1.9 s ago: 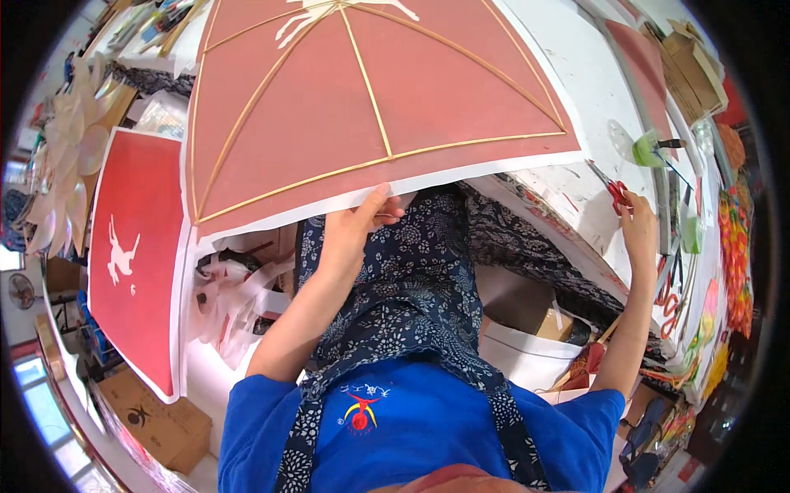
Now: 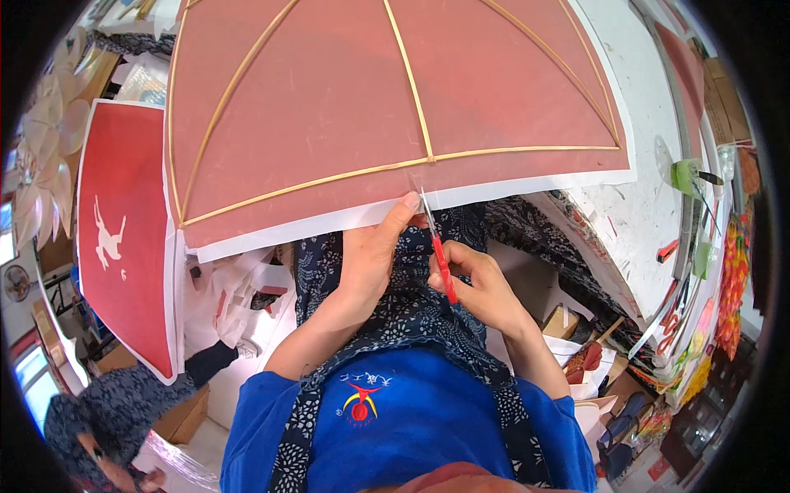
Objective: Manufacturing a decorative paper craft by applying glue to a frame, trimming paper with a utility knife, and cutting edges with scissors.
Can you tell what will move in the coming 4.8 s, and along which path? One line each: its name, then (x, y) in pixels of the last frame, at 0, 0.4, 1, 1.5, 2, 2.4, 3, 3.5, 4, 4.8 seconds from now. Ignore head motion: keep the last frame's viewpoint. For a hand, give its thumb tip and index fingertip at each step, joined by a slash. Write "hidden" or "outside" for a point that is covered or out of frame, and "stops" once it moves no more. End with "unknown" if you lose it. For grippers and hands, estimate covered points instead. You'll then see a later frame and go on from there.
red-handled scissors: (438, 249) (440, 248) (439, 239) (436, 240) (437, 239) (455, 267) (461, 247) (457, 240) (457, 235) (458, 243)
left hand: (410, 198)/(415, 190) (410, 199)/(414, 193) (411, 200)/(415, 194) (410, 199)/(413, 193) (410, 202)/(414, 196) (411, 202)/(413, 188) (427, 190)/(432, 188) (426, 192)/(429, 187) stops
right hand: (426, 279)/(440, 276) (429, 276)/(442, 279) (428, 268)/(440, 276) (426, 268)/(439, 276) (429, 267)/(439, 275) (445, 299)/(458, 289) (448, 277)/(459, 273) (445, 273)/(458, 272) (446, 270)/(459, 271) (454, 274)/(466, 277)

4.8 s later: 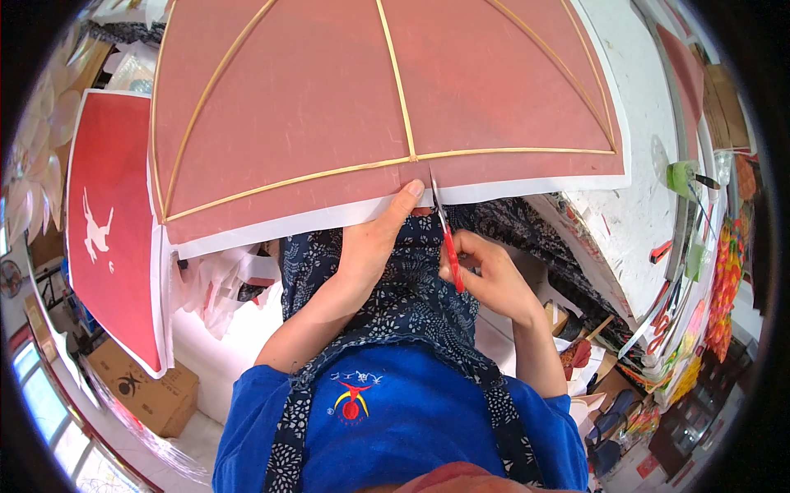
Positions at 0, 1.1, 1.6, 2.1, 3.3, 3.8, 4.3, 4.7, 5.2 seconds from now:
pink paper kite with bamboo frame: (383, 84) (368, 21) (362, 6) (352, 57) (366, 79) stops
red-handled scissors: (447, 237) (639, 209) stops
blue-handled glue brush: (700, 206) (700, 206) (704, 205) (712, 187) (435, 206) (424, 234) (415, 229) (410, 236) (418, 234)
left hand: (413, 189)/(412, 178) (321, 164)/(328, 153) (325, 165)/(320, 146) (329, 167)/(311, 145) (350, 175)/(345, 159) (373, 171)/(368, 155) (376, 170)/(372, 156) (372, 175)/(370, 162) (369, 175)/(366, 159)
right hand: (442, 269)/(454, 271) (651, 233)/(653, 236) (713, 207)/(705, 199) (724, 221)/(714, 192) (490, 219)/(471, 216) (484, 280)/(469, 258) (465, 266)/(458, 248) (448, 278)/(448, 259) (429, 284)/(430, 257)

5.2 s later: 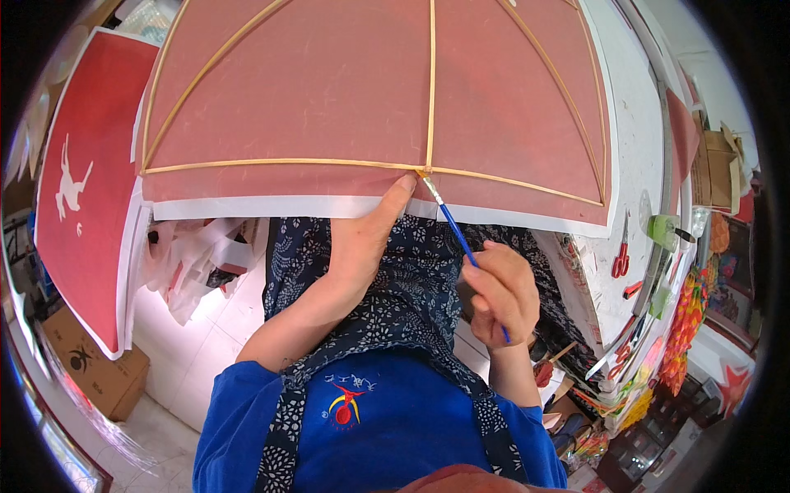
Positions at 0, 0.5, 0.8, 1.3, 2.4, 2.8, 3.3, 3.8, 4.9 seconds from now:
pink paper kite with bamboo frame: (401, 86) (399, 88) (400, 88) (402, 87) (396, 60) stops
blue-handled glue brush: (465, 249) (439, 249) (454, 249) (469, 250) (582, 267) (689, 279) (686, 247) (683, 232) hidden
left hand: (408, 181)/(403, 164) (405, 185)/(392, 157) (402, 185)/(395, 165) (405, 182)/(399, 165) (199, 242)/(204, 238) (187, 246)/(193, 240) (176, 233)/(174, 226) (295, 257)/(297, 251) (230, 252)/(248, 275)
right hand: (459, 297)/(463, 271) (427, 297)/(433, 273) (444, 291)/(449, 272) (460, 289)/(467, 269) (591, 346)/(584, 308) (689, 322)/(683, 300) (685, 237)/(680, 236) (694, 239)/(689, 233) (698, 239)/(693, 235)

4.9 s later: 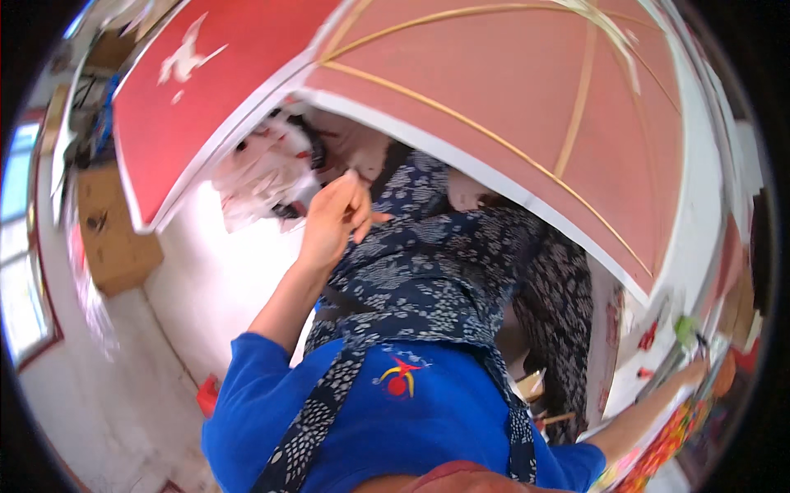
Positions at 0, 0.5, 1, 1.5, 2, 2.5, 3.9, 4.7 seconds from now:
pink paper kite with bamboo frame: (531, 86) (531, 86) (535, 122) (530, 132) stops
blue-handled glue brush: hidden (718, 343) (626, 239) (620, 235) (622, 233) (623, 225) (636, 243) (643, 241)
left hand: (349, 177)/(354, 206) (440, 215)/(429, 235) (509, 184)/(500, 162) (522, 194)/(517, 181) (521, 195)/(520, 188) (520, 195)/(520, 184) (523, 194)/(525, 183) (516, 197)/(511, 166)
right hand: (710, 361)/(708, 356) (711, 380)/(715, 358) (632, 287)/(617, 275) (625, 287)/(607, 279) (621, 285)/(606, 276) (615, 274)/(602, 271) (630, 289)/(613, 280) (632, 285)/(613, 274)

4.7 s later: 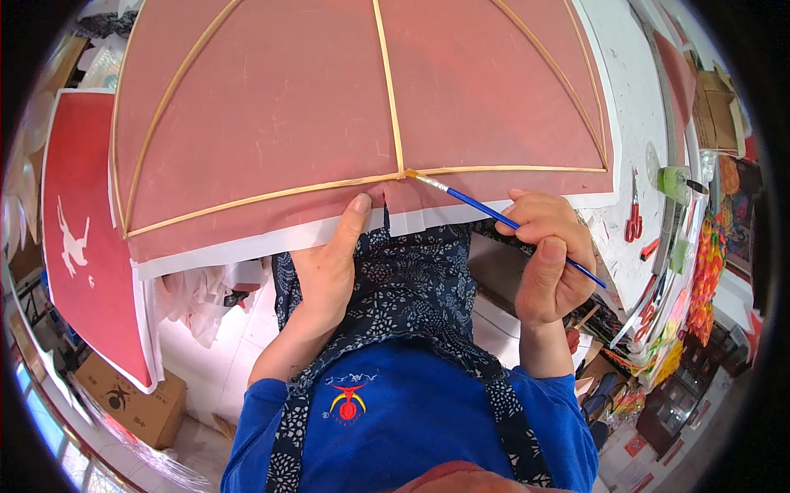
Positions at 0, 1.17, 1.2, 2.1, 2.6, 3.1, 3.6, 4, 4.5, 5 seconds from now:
pink paper kite with bamboo frame: (370, 92) (372, 90) (372, 90) (369, 16) outside (324, 14) (314, 60) (386, 76) (400, 69) (440, 67)
blue-handled glue brush: (506, 222) (520, 199) (523, 198) (710, 244) (686, 195) (692, 204) stops
left hand: (363, 204)/(341, 171) (364, 204)/(342, 169) (364, 205)/(342, 169) (257, 188)/(249, 158) (377, 168)/(351, 138) (396, 225)/(372, 192) (395, 293)/(380, 257) (359, 314)/(333, 269) (297, 280)/(257, 211) (199, 162)/(233, 138)
right hand: (549, 236)/(519, 229) (567, 197)/(541, 190) (567, 195)/(541, 188) (715, 273)/(711, 251) (681, 193)/(684, 194) (619, 139)/(597, 137) (603, 112)/(587, 109) (609, 195)/(597, 177) (594, 219)/(586, 193) (618, 216)/(618, 211)

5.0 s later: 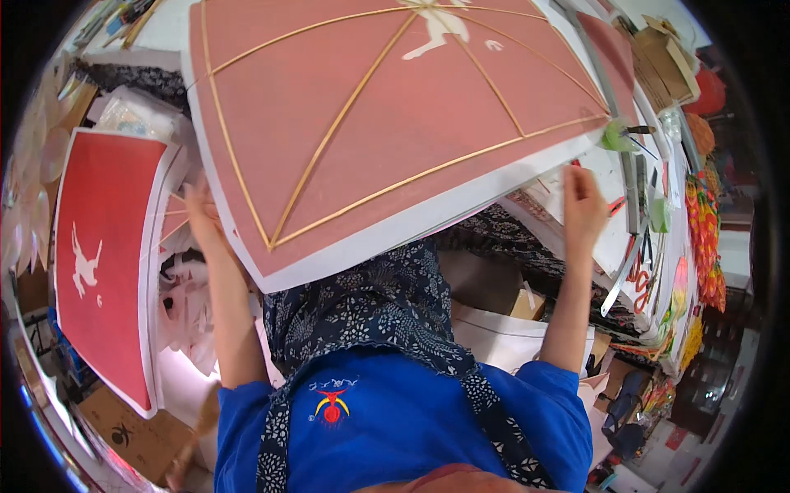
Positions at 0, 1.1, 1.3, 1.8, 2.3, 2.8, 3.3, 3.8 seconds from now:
pink paper kite with bamboo frame: (377, 92) (382, 102) (388, 109) (377, 120) (376, 125) (373, 131) (372, 133) (387, 116)
red-handled scissors: (576, 164) (504, 221) (470, 278) (418, 307) (415, 300) (412, 291) (413, 288) (442, 317)
left hand: (199, 180)/(226, 166) (340, 199)/(343, 194) (375, 206)/(378, 200) (396, 249)/(395, 241) (403, 261)/(403, 257) (402, 262)/(403, 259) (400, 265)/(401, 259) (423, 225)/(421, 224)
right hand: (561, 175)/(563, 173) (483, 244)/(482, 222) (449, 302)/(453, 293) (401, 335)/(410, 320) (399, 323)/(413, 321) (395, 318)/(412, 319) (399, 315)/(417, 318) (422, 341)/(431, 334)

